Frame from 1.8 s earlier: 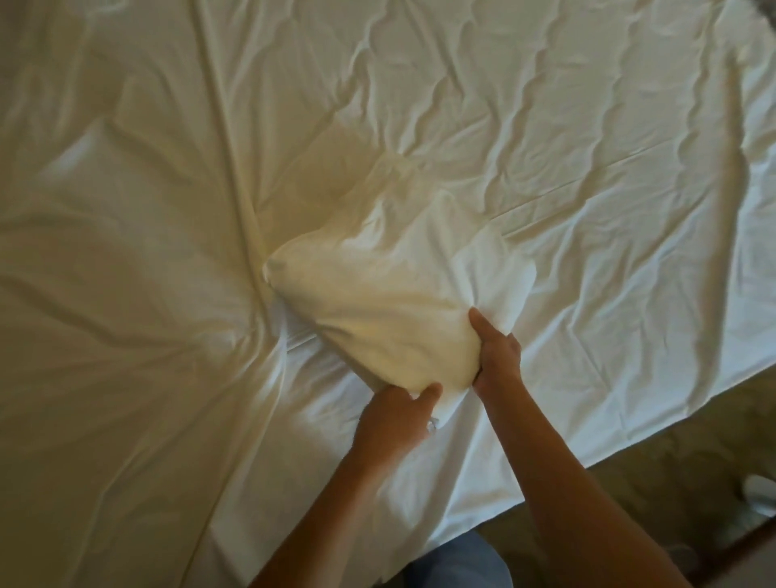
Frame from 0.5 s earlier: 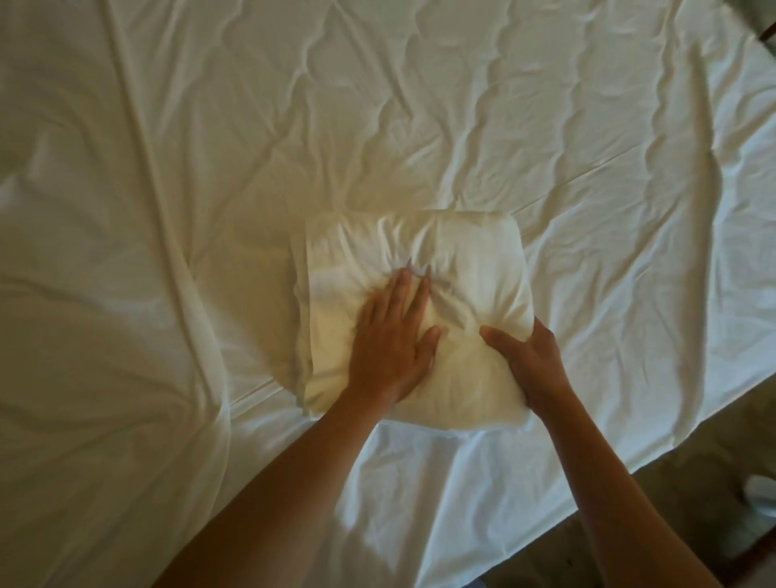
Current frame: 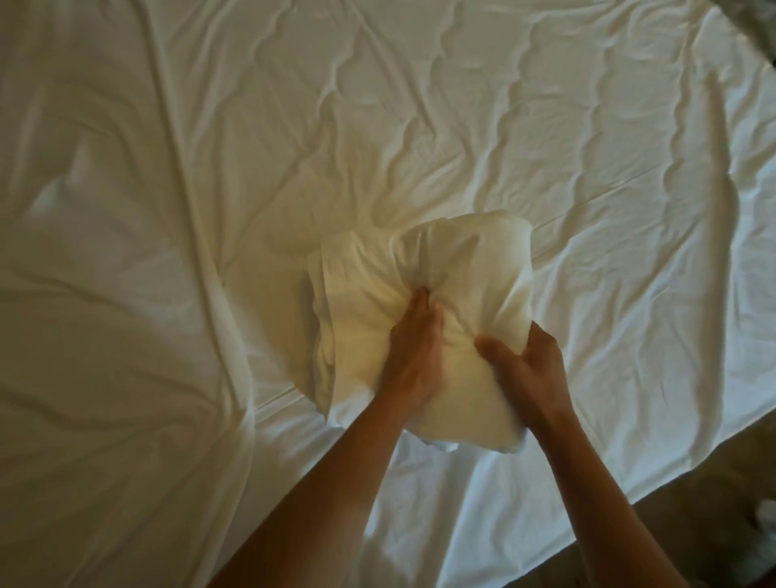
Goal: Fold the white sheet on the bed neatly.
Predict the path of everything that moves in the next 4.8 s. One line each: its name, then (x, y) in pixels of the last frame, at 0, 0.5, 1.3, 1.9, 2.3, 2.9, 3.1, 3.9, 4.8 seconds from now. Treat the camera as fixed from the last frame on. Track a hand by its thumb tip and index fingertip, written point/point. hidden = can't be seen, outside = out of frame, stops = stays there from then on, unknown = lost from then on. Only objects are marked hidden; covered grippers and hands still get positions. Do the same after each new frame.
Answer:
folded white sheet: (430, 325) (303, 316) (257, 326) (302, 327) (308, 322) (325, 318) (319, 322) (328, 364) (322, 385)
left hand: (434, 304)/(428, 292) (279, 370)/(282, 412) (207, 325)/(207, 300) (255, 327)/(265, 316) (265, 336)/(248, 343) (274, 338)/(264, 346) (277, 346)/(247, 357) (226, 358)/(233, 376) (267, 409)/(290, 443)
right hand: (479, 337)/(492, 325) (281, 329)/(309, 277) (251, 313)/(264, 256) (239, 268)/(243, 217) (258, 251)/(264, 220) (277, 276)/(266, 241) (264, 272)/(262, 224) (356, 285)/(397, 292) (270, 356)/(310, 306)

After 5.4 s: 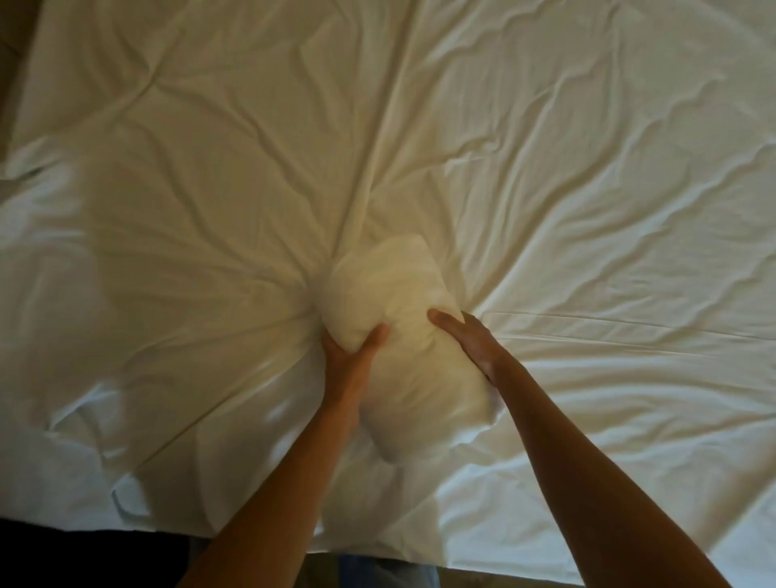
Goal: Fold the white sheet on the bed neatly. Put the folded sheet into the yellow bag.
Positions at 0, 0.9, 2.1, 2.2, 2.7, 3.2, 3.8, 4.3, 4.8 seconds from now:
folded white sheet: (406, 346) (416, 387) hidden hidden hidden hidden outside outside outside
left hand: (391, 323)/(338, 317) (383, 359)/(377, 338) unknown
right hand: (428, 311)/(430, 316) (452, 350)/(432, 352) unknown

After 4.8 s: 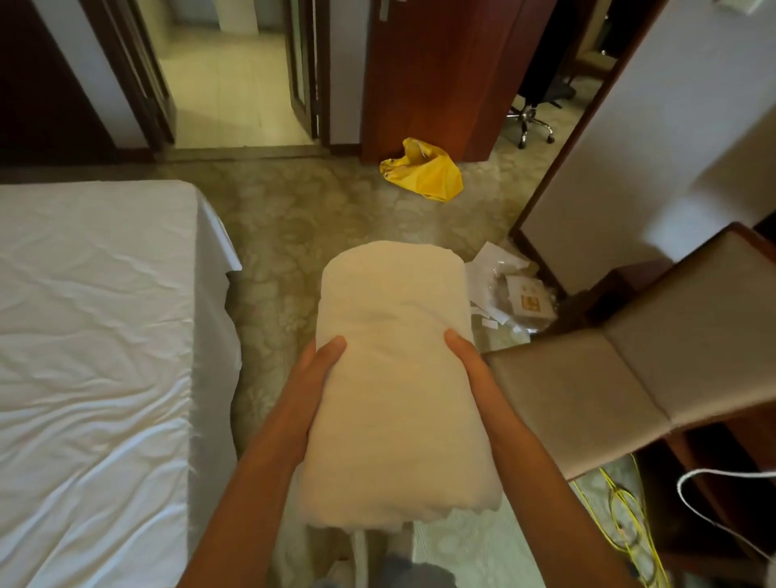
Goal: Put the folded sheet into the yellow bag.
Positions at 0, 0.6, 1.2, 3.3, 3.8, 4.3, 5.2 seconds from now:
folded white sheet: (398, 383) (406, 173) (401, 92) hidden (431, 180) (439, 191) (439, 192)
left hand: (341, 338)/(349, 335) (370, 151)/(363, 157) (381, 82)/(374, 99) unknown
right hand: (448, 334)/(424, 337) (432, 148)/(415, 159) (422, 82)/(409, 95) unknown

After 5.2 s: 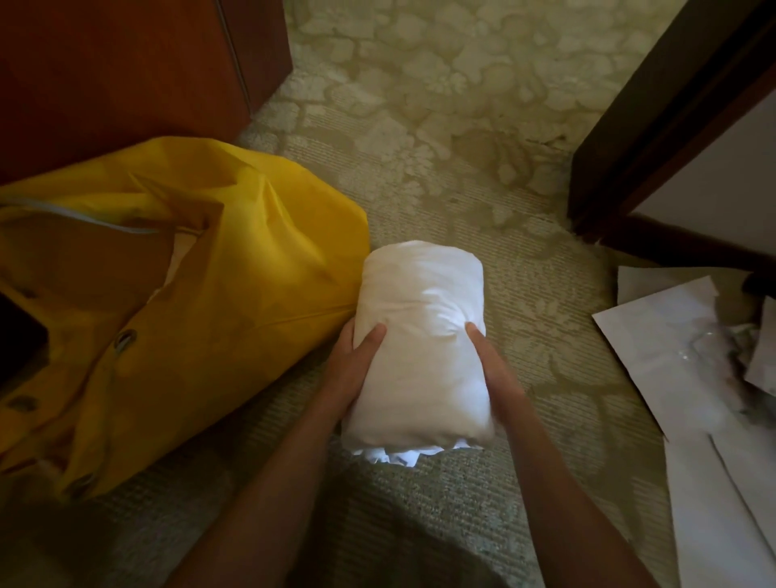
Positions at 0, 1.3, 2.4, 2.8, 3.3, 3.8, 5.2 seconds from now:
folded white sheet: (421, 349) (402, 359) stops
yellow drawstring bag: (170, 303) (178, 301) (131, 305) (133, 313) (175, 275) (173, 280) (153, 255)
left hand: (383, 322)/(368, 311) (101, 296)/(112, 289) (187, 339)/(215, 310) (149, 329)/(173, 296) (91, 302)/(18, 277) (28, 267)/(30, 311) outside
right hand: (466, 324)/(447, 336) (143, 269)/(141, 232) (126, 248)/(182, 272) (187, 240)/(209, 261) (316, 204)/(310, 226) (324, 199)/(315, 208) (327, 79)/(335, 142)

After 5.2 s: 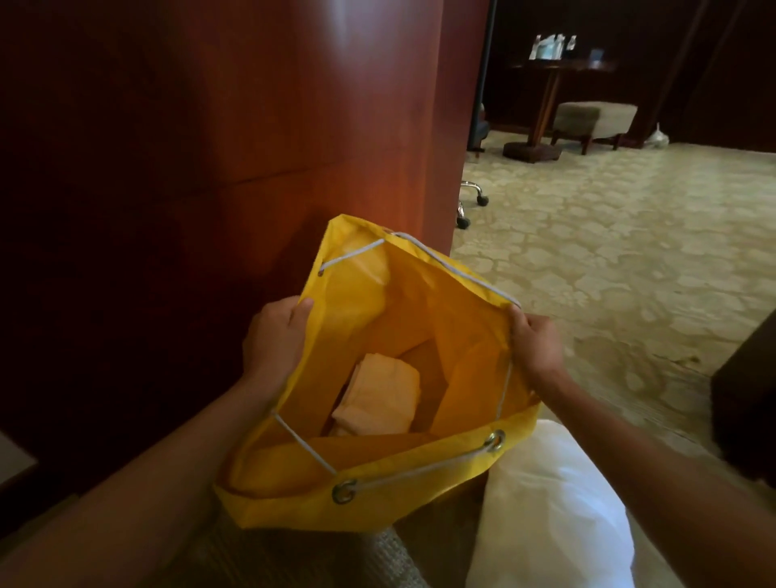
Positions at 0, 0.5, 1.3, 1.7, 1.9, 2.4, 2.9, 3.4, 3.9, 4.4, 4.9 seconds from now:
yellow drawstring bag: (382, 382) (401, 367) (388, 381) (385, 392) (387, 381) (384, 387) (391, 396) (389, 408) (381, 410) stops
left hand: (306, 295)/(291, 329) (316, 264)/(306, 297) (293, 292)/(291, 317) (319, 311)/(317, 294) (297, 310)/(287, 275) (339, 338)/(340, 306) (347, 351)/(332, 326) (369, 393)/(369, 384) (344, 394)/(323, 411) (387, 415)/(388, 417) (363, 409)/(368, 394)
right hand: (514, 303)/(514, 338) (548, 310)/(541, 326) (473, 444)/(480, 432) (440, 352)/(446, 324) (475, 346)/(484, 325) (480, 317)/(487, 291) (478, 345)/(475, 351) (416, 404)/(421, 420) (423, 421)/(443, 432) (417, 352)/(416, 335) (450, 327)/(446, 328)

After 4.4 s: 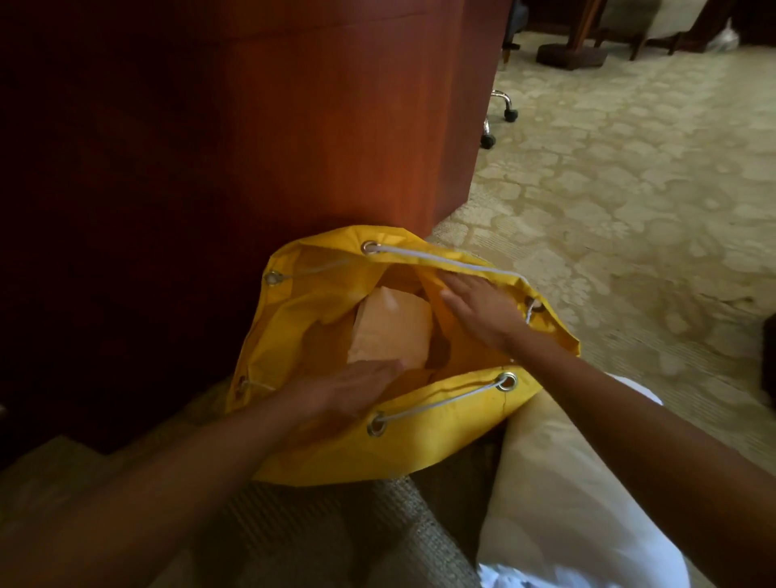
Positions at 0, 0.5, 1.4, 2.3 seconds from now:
folded white sheet: (572, 485) (572, 485) (572, 485) (592, 496)
left hand: (403, 362)/(402, 362) (374, 354)/(379, 336) (383, 310)/(385, 303) (587, 484)/(531, 430)
right hand: (441, 289)/(438, 270) (480, 260)/(473, 261) (448, 321)/(432, 306) (623, 470)/(654, 451)

